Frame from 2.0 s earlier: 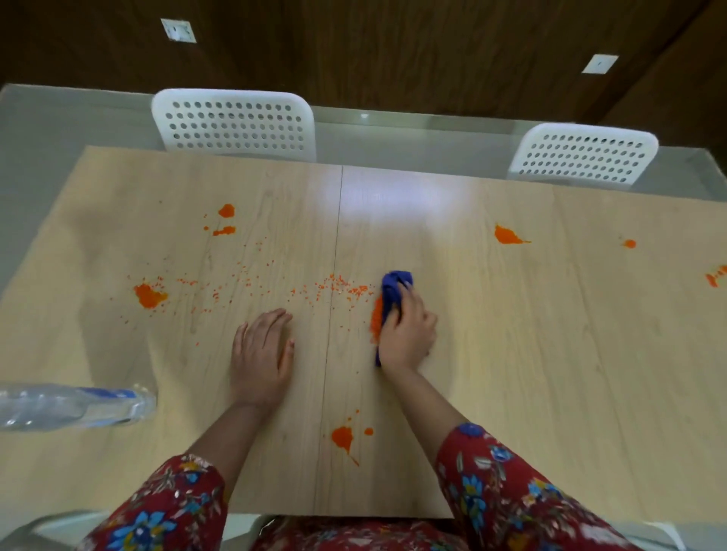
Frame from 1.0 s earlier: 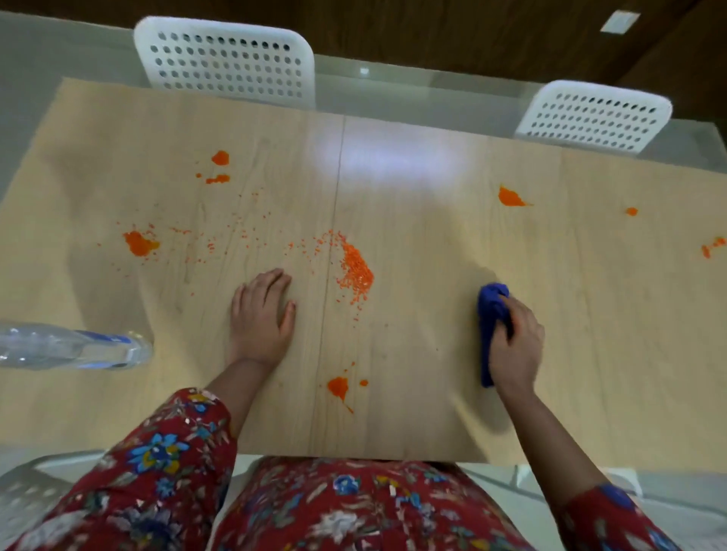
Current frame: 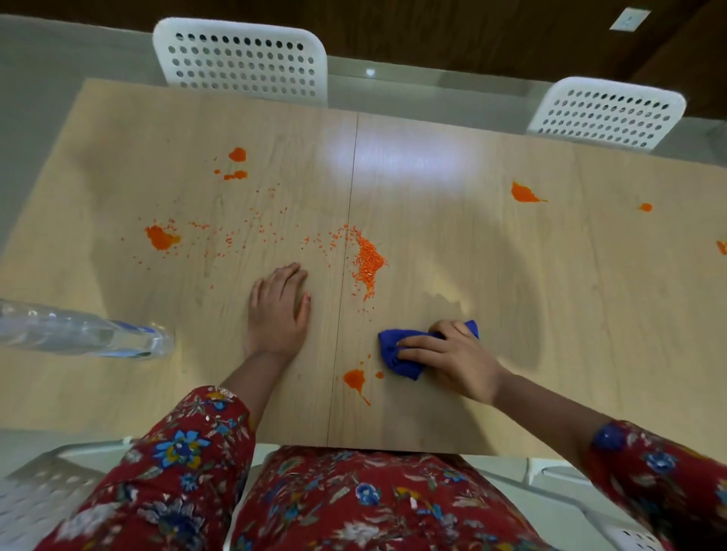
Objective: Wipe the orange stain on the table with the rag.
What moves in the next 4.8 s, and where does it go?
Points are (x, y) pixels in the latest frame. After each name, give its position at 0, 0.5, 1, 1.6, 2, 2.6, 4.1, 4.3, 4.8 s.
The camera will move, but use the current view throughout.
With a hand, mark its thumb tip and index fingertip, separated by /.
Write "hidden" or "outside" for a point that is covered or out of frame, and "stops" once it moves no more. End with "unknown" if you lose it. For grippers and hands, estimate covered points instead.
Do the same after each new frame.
blue rag: (413, 348) (341, 318) (414, 249) (340, 234) (338, 206) (289, 174) (319, 289) (339, 294) (296, 287)
pile of orange grains: (368, 261) (367, 260) (298, 265) stops
left hand: (304, 294)/(301, 274) (278, 294)/(276, 274) (274, 296)/(264, 274) (275, 297)/(265, 273) (275, 296)/(265, 274) (275, 297)/(265, 273) (260, 310)/(263, 289) (228, 342)/(223, 324) (183, 332)/(96, 356)
right hand: (427, 358)/(399, 348) (357, 320)/(327, 315) (419, 248)/(422, 223) (348, 237)/(347, 208) (347, 216)/(340, 189) (304, 177)/(285, 158) (325, 273)/(331, 256) (353, 304)/(338, 292) (325, 296)/(304, 289)

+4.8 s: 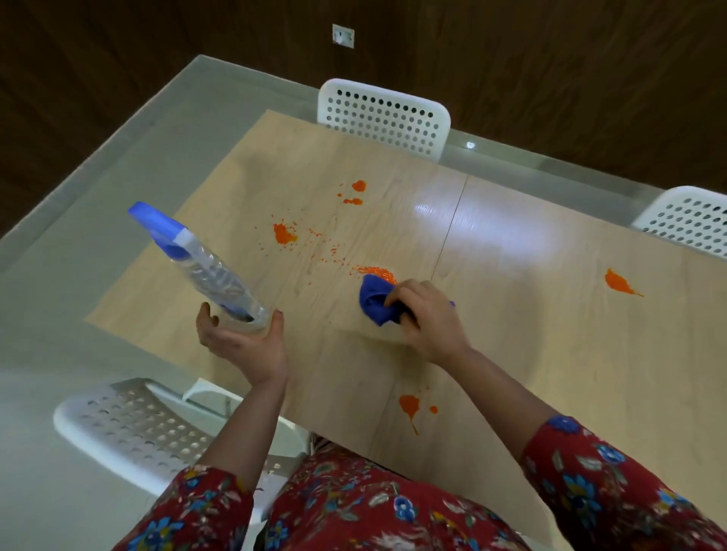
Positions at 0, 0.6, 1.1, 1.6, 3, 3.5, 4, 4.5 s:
blue rag: (384, 301) (463, 329) (481, 347) (442, 322) (285, 189) (318, 258) (280, 233) (276, 210)
clear spray bottle with blue nozzle: (207, 273) (268, 263) (489, 216) (493, 225) stops
left hand: (282, 311)/(216, 308) (319, 297)/(273, 274) (497, 274)/(463, 232) (388, 268)/(371, 240) (262, 274)/(248, 259) (261, 275)/(248, 261) (255, 279)/(244, 260) (240, 279)/(230, 256)
right hand: (407, 316)/(391, 304) (472, 323)/(474, 304) (489, 340)/(494, 324) (444, 315)/(457, 293) (300, 180)/(273, 179) (340, 246)/(311, 249) (298, 237)/(275, 219) (291, 212)/(273, 198)

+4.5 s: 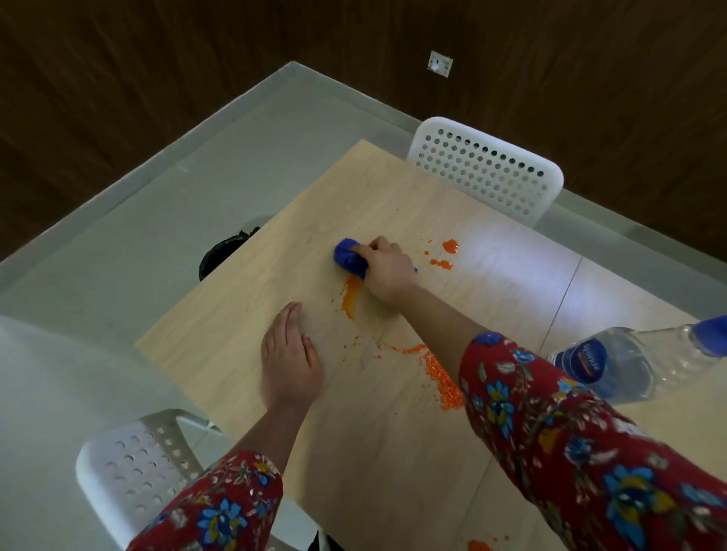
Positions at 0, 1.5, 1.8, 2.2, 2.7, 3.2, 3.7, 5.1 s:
blue rag: (354, 259) (416, 363) (454, 382) (366, 328) (375, 395) (316, 433) (375, 398) (341, 311)
pile of orange grains: (443, 383) (393, 368) (372, 360) (355, 360) (351, 360) (277, 304) stops
left hand: (302, 335)/(295, 305) (286, 342)/(285, 319) (284, 342)/(283, 319) (282, 339)/(284, 317) (282, 339)/(287, 318) (275, 338)/(291, 316) (260, 313)/(284, 288) (238, 278)/(258, 263)
right hand: (372, 266)/(354, 245) (406, 376)/(429, 352) (455, 391)/(484, 370) (375, 339)/(375, 309) (349, 407)/(390, 400) (309, 429)/(353, 444) (373, 406)/(411, 396) (338, 327)/(363, 304)

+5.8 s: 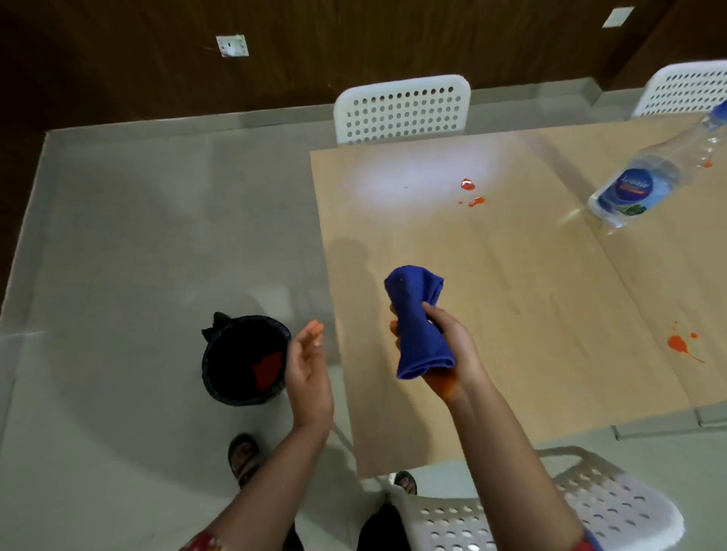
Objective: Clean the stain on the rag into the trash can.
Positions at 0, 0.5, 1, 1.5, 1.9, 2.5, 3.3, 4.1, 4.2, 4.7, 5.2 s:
blue rag: (417, 322) (249, 348) (262, 356) (238, 344) (340, 321) (419, 301) (410, 319) (400, 367) (371, 360) (345, 341) (385, 318)
black trash can with liner: (247, 359) (247, 359) (245, 356) (210, 333) (255, 350) (308, 370) (303, 365) (293, 378) (292, 382) (290, 384) (286, 377)
pile of orange grains: (419, 332) (419, 332) (419, 332) (419, 332) (419, 332) (400, 329) (292, 389) (292, 389) (267, 417) hidden hidden
left hand: (316, 342)/(317, 324) (179, 365)/(183, 368) (221, 385)/(214, 389) (172, 359)/(165, 354) (203, 367)/(198, 358) (273, 379)/(265, 371) (268, 380)/(258, 373) (250, 397)/(242, 393) (250, 398)/(239, 395) (245, 400)/(237, 395) (240, 392)/(230, 386)
right hand: (417, 310)/(400, 304) (243, 331)/(243, 336) (257, 345)/(257, 352) (231, 329)/(236, 333) (343, 316)/(344, 291) (424, 319)/(420, 295) (409, 336)/(419, 307) (402, 382)/(408, 352) (367, 385)/(379, 354) (352, 369)/(350, 337) (384, 342)/(393, 320)

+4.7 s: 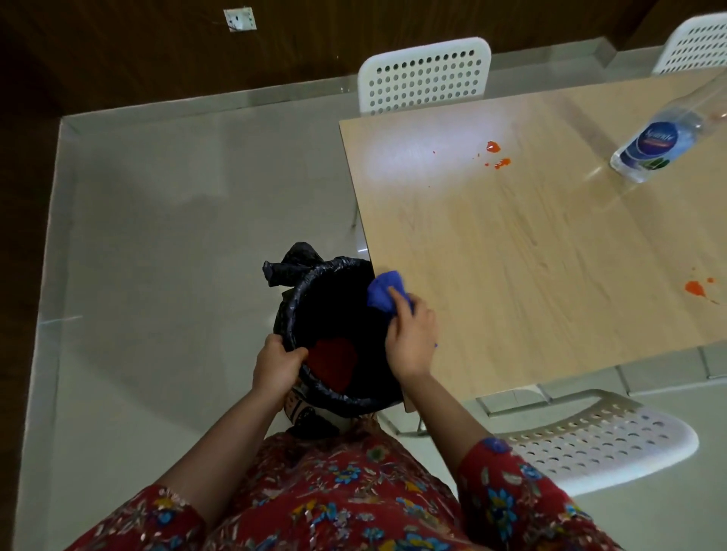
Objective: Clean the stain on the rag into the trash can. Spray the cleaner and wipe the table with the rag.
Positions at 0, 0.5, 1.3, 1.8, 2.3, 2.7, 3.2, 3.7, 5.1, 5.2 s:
blue rag: (389, 294) (424, 273) (280, 304) (282, 317) (279, 312) (255, 300) (319, 368) (698, 424) outside outside
black trash can with liner: (341, 334) (335, 329) (256, 310) (265, 316) (254, 314) (254, 314) (254, 314) (254, 314) hidden hidden
left hand: (302, 349)/(294, 345) (295, 344)/(285, 340) (237, 350)/(236, 349) (251, 349)/(247, 348) (260, 311)/(255, 319) (239, 276)/(253, 281) (272, 349)/(288, 350) (684, 338)/(663, 339) outside outside
right hand: (397, 318)/(392, 291) (424, 295)/(430, 275) (283, 287)/(283, 288) (281, 301)/(283, 302) (282, 297)/(283, 298) (255, 270)/(245, 282) (379, 342)/(370, 325) outside outside outside

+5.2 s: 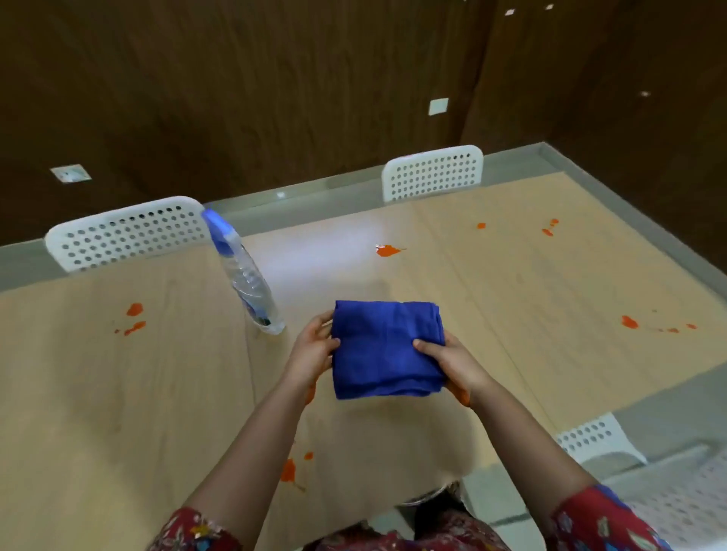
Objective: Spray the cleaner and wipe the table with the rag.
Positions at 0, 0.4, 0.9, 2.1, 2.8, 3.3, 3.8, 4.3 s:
clear spray bottle with blue nozzle: (247, 278) (238, 277) (388, 253) (603, 259) (680, 276) outside outside outside
left hand: (336, 345)/(340, 315) (286, 294)/(223, 291) (386, 289)/(380, 264) (500, 341)/(475, 288) (503, 346)/(476, 287) (507, 364)/(486, 303) (507, 364)/(484, 307) (506, 365)/(486, 311)
right hand: (414, 342)/(409, 328) (405, 305)/(405, 302) (398, 234)/(390, 200) (554, 186)/(560, 210) (645, 194)/(643, 222) (667, 248)/(671, 274) (630, 302)/(624, 322) (718, 306)/(709, 333)

